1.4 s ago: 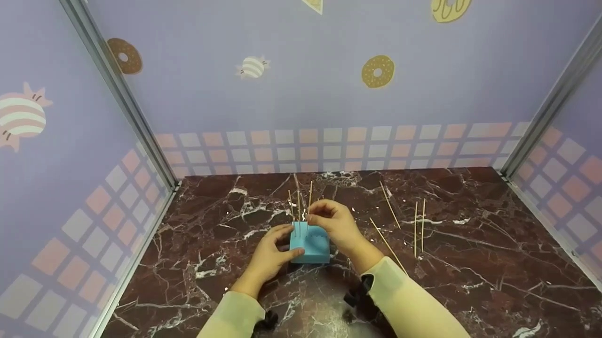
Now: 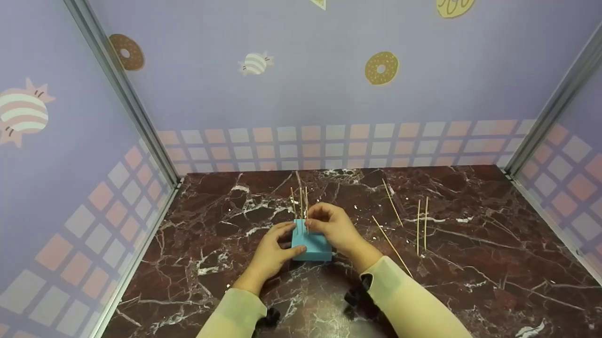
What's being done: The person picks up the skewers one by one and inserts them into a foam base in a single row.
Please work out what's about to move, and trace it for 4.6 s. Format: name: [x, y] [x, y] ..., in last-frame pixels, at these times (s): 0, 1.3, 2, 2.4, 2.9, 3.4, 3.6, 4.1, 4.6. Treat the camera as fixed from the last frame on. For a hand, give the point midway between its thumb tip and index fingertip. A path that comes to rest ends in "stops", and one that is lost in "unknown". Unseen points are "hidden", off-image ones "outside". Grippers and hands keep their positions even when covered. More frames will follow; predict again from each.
thin wooden skewer: [426, 223] [426, 223] [426, 223] [426, 223] [426, 223] [432, 224] [434, 223] [440, 226] [441, 226]
right hand: [303, 216] [321, 215] [388, 204] [406, 202] [423, 209] [422, 216] [424, 218] [428, 222] [431, 223]

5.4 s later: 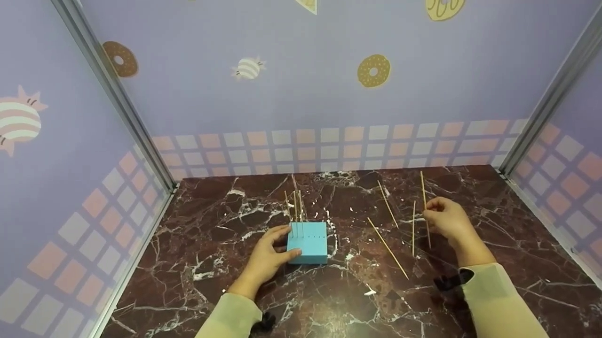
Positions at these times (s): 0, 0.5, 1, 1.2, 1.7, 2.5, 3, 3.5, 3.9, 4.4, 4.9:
thin wooden skewer: [425, 209] [402, 194] [374, 184] [366, 182] [348, 189] [327, 199] [320, 201] [314, 204] [311, 209] stops
right hand: [419, 208] [396, 194] [371, 184] [362, 182] [342, 188] [323, 201] [315, 207] [307, 210] [305, 213] stops

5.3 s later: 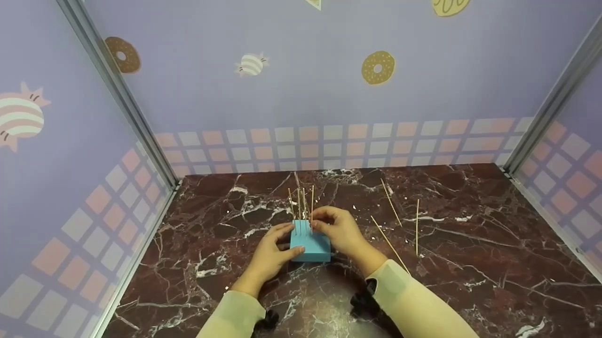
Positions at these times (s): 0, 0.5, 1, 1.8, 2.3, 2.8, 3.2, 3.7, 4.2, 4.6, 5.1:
thin wooden skewer: [418, 227] [418, 227] [418, 227] [418, 227] [418, 227] [418, 227] [418, 227] [419, 227] [421, 227] [424, 227] [417, 209]
right hand: [307, 216] [307, 217] [321, 214] [394, 202] [410, 203] [411, 215] [409, 220] [411, 222] [416, 225] [416, 222] [408, 205]

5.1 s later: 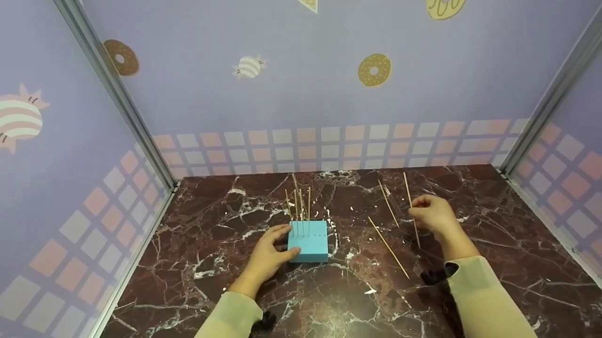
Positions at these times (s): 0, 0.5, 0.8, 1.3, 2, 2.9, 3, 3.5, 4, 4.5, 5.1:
thin wooden skewer: [412, 209] [389, 194] [378, 188] [359, 185] [341, 193] [320, 201] [319, 201] [315, 205] stops
right hand: [405, 206] [384, 192] [373, 188] [353, 185] [335, 193] [316, 200] [314, 202] [311, 206] [310, 206] [311, 209] [310, 214]

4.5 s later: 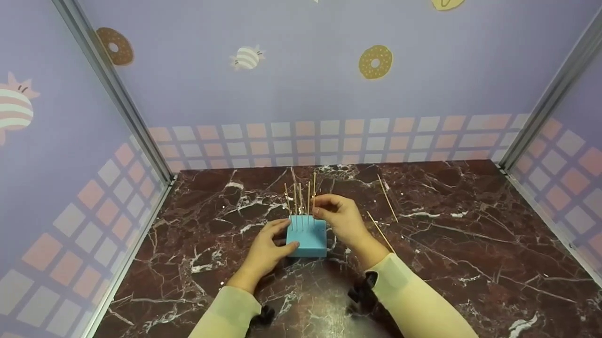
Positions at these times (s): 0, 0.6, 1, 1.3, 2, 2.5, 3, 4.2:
right hand: [309, 203] [308, 208] [308, 209] [309, 210] [308, 211] [310, 212] [338, 199] [374, 214]

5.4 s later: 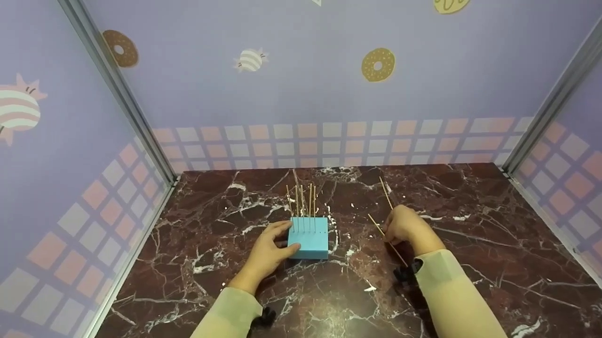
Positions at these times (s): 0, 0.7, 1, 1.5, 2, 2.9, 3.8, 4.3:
thin wooden skewer: [388, 241] [383, 232] [377, 223] [369, 207] [361, 201] [338, 190] [322, 198] [321, 199]
right hand: [382, 234] [375, 221] [369, 211] [364, 198] [357, 195] [335, 179] [317, 195] [317, 196]

